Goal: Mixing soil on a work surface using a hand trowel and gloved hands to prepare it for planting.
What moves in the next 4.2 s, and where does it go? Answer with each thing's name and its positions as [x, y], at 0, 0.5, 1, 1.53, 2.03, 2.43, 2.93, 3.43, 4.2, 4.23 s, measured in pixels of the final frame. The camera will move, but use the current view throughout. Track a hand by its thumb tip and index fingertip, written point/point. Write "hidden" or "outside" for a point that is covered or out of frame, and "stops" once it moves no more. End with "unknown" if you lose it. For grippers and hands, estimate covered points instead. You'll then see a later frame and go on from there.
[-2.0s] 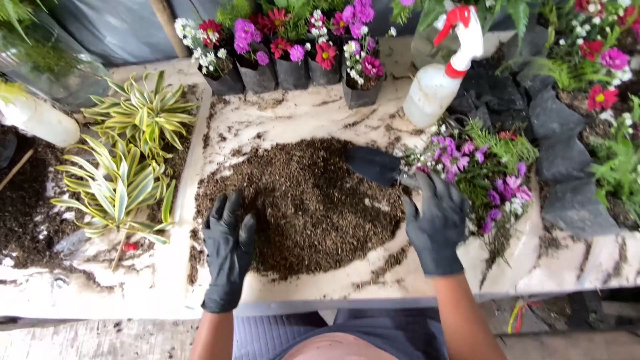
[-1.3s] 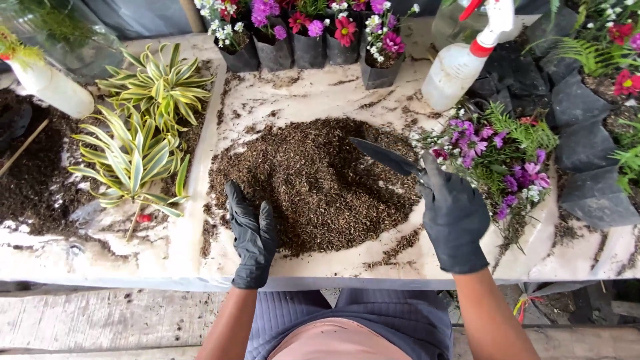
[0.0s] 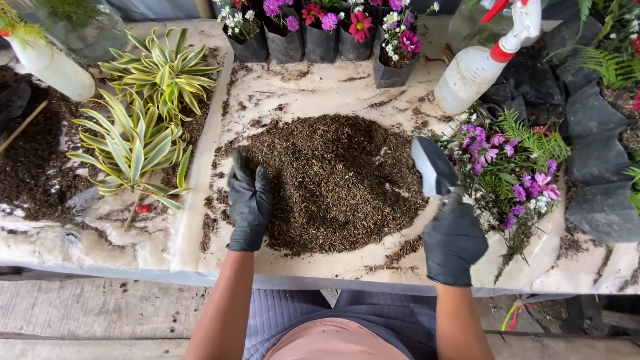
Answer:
black hand trowel: [436, 175] [404, 126] [367, 155] [333, 173] [350, 199] [351, 188] [361, 216] [323, 246] [438, 160] [436, 159]
pile of brown potting soil mix: [332, 184] [324, 182] [323, 184] [315, 181] [317, 181] [319, 178] [320, 176] [328, 172] [345, 173] [344, 174]
left hand: [263, 166]/[237, 146] [247, 133]/[249, 116] [287, 118]/[289, 111] [257, 152]/[257, 141] [250, 154]/[255, 140] [246, 158]/[254, 141] [239, 160]/[252, 140] [256, 151]/[250, 130] [290, 106]/[284, 95] [297, 107]/[291, 98]
right hand: [443, 196]/[455, 202] [419, 155]/[429, 137] [368, 164]/[370, 143] [382, 190]/[359, 168] [392, 217]/[377, 201] [385, 207]/[379, 190] [396, 230]/[385, 215] [363, 250]/[350, 237] [454, 194]/[457, 176] [448, 191]/[450, 175]

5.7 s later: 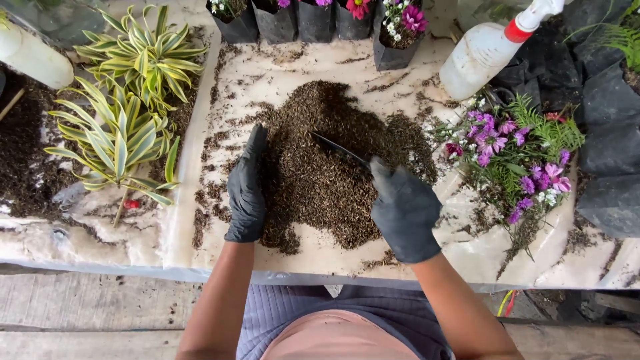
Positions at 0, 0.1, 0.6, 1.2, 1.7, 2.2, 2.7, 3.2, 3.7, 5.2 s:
black hand trowel: [350, 155] [342, 147] [345, 175] [335, 185] [341, 196] [350, 195] [423, 244] [411, 281] [450, 235] [382, 201]
left hand: [257, 150]/[258, 127] [257, 151]/[258, 127] [239, 178]/[239, 159] [221, 185]/[225, 163] [213, 185]/[221, 162] [204, 163]/[222, 132] [225, 177]/[249, 143] [223, 177]/[251, 143] [219, 177]/[248, 143] [224, 165]/[242, 135]
right hand: [378, 183]/[374, 167] [369, 173]/[365, 159] [376, 204]/[372, 185] [379, 205]/[363, 189] [389, 217]/[369, 199] [398, 212]/[379, 196] [465, 251]/[452, 240] [469, 277]/[434, 271] [482, 233]/[477, 228] [418, 207]/[410, 200]

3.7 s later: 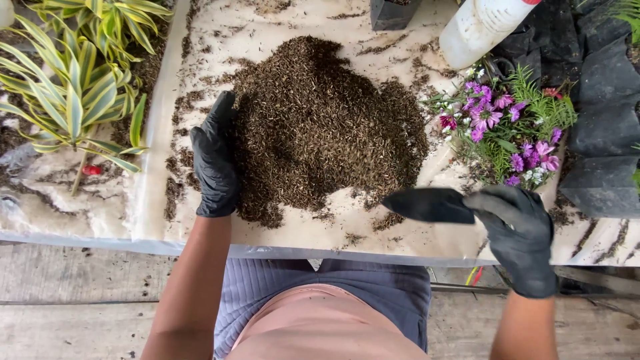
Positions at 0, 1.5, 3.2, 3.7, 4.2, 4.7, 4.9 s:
black hand trowel: [440, 206] [373, 169] [367, 131] [355, 146] [358, 143] [408, 84] [387, 80]
left hand: [192, 134]/[227, 97] [198, 121]/[219, 87] [265, 148]/[233, 97] [291, 60]/[274, 29] [316, 82]/[318, 59] [232, 125]/[216, 93] [245, 134]/[218, 96]
right hand: [471, 205]/[468, 200] [410, 177]/[402, 169] [393, 167]/[389, 154] [380, 166]/[379, 144] [381, 164]/[391, 144] [425, 109]/[440, 100] [403, 100]/[414, 104]

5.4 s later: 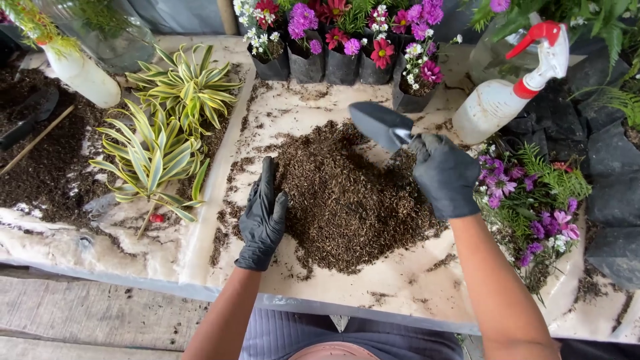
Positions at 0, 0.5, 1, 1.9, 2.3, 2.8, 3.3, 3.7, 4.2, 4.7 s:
black hand trowel: [388, 128] [334, 140] [357, 162] [343, 206] [372, 213] [347, 210] [347, 211] [346, 215] stops
left hand: [294, 186]/[274, 160] [287, 182]/[269, 158] [291, 180]/[273, 162] [278, 195]/[268, 162] [273, 195]/[266, 163] [305, 190]/[272, 165] [297, 191]/[265, 161] [300, 191]/[271, 163] [299, 187]/[271, 160] [294, 187]/[268, 160]
right hand: [409, 148]/[415, 148] [355, 145]/[369, 154] [396, 177]/[395, 153] [381, 221]/[365, 208] [414, 225]/[404, 214] [383, 223]/[373, 209] [375, 225]/[370, 208] [388, 229]/[374, 211] stops

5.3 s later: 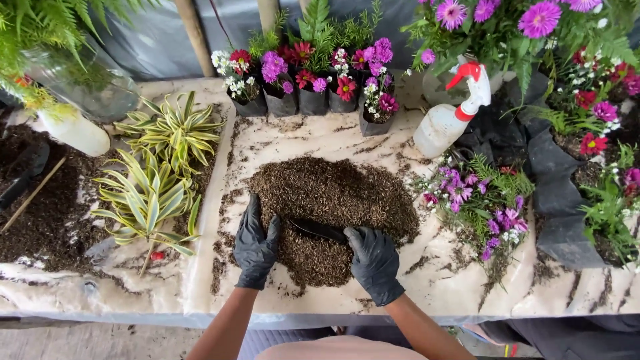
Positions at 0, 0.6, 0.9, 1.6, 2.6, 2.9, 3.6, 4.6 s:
black hand trowel: [326, 232] [336, 229] [341, 241] [346, 242] [346, 242] [346, 242] [346, 242] [368, 222]
bunch of purple flower and fern cuttings: [480, 203] [480, 203] [480, 203] [483, 197] [495, 198] [476, 199] [485, 208] [485, 208]
left hand: [276, 217]/[253, 194] [278, 220]/[254, 197] [278, 219]/[255, 197] [277, 217]/[257, 197] [275, 217]/[257, 200] [276, 217]/[257, 198] [276, 215]/[257, 196] [262, 218]/[252, 199]
right hand: [362, 249]/[346, 228] [364, 244]/[355, 227] [373, 243]/[369, 227] [468, 207]/[463, 208] [442, 137]/[453, 140] [487, 137]/[490, 145] [496, 219]/[494, 202] [391, 237]/[393, 223]

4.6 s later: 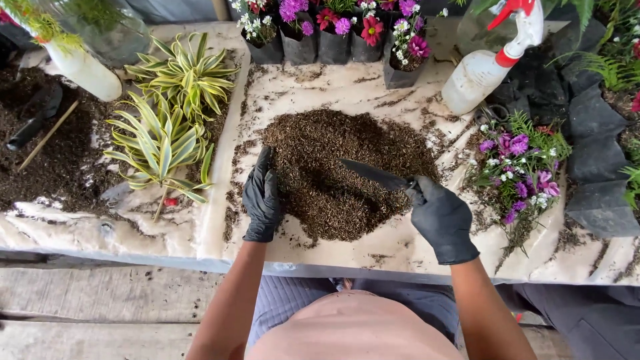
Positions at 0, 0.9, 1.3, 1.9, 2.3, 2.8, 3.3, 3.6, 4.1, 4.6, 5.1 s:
black hand trowel: [385, 178] [351, 186] [383, 243] [437, 161] [431, 159] [392, 131] [377, 121] [373, 120] [351, 165] [367, 186] [360, 175]
pile of brown potting soil mix: [342, 170] [341, 166] [342, 166] [342, 166] [344, 167] [341, 163] [337, 173] [339, 169] [328, 165] stops
left hand: [275, 165]/[265, 147] [270, 162]/[266, 149] [270, 166]/[266, 150] [261, 165]/[242, 146] [287, 163]/[253, 145] [298, 123]/[291, 107] [276, 123]/[284, 111] [299, 111]/[308, 103] [276, 164]/[276, 144] [273, 171]/[261, 153] [276, 171]/[263, 155]
right hand: [408, 194]/[411, 182] [374, 200]/[376, 180] [412, 248]/[407, 230] [459, 182]/[468, 169] [431, 188]/[443, 186] [401, 160]/[406, 151] [384, 140]/[391, 151] [373, 131]/[385, 126] [380, 180]/[380, 153] [393, 201]/[393, 182] [385, 192]/[386, 172]

